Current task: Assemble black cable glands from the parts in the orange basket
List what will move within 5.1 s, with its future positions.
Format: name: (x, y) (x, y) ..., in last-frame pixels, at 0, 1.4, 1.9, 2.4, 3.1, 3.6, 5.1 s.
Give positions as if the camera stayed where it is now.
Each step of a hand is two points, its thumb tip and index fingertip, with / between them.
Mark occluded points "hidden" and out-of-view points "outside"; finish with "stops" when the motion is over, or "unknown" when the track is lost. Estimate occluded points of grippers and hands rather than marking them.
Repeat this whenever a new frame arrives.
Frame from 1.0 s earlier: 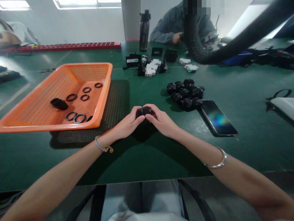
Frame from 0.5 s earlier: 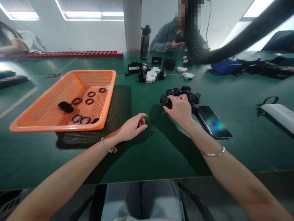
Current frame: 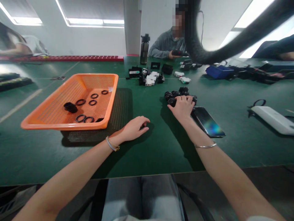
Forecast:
black cable gland: (70, 107) (74, 103) (98, 116) (117, 93) (146, 118) (147, 113) (148, 113)
black ring nut: (100, 120) (100, 120) hidden hidden (149, 114) (149, 112) (150, 112)
left hand: (147, 128)/(149, 124) (79, 108)/(78, 109) (96, 121)/(99, 120) (118, 102)/(120, 93) (143, 122)/(142, 113) (145, 118)/(146, 109) (144, 114)/(144, 109)
right hand: (169, 104)/(175, 100) (158, 112)/(155, 112) (158, 112)/(155, 111) (155, 110)/(153, 110) (149, 121)/(148, 113) (150, 118)/(149, 108) (149, 119)/(148, 108)

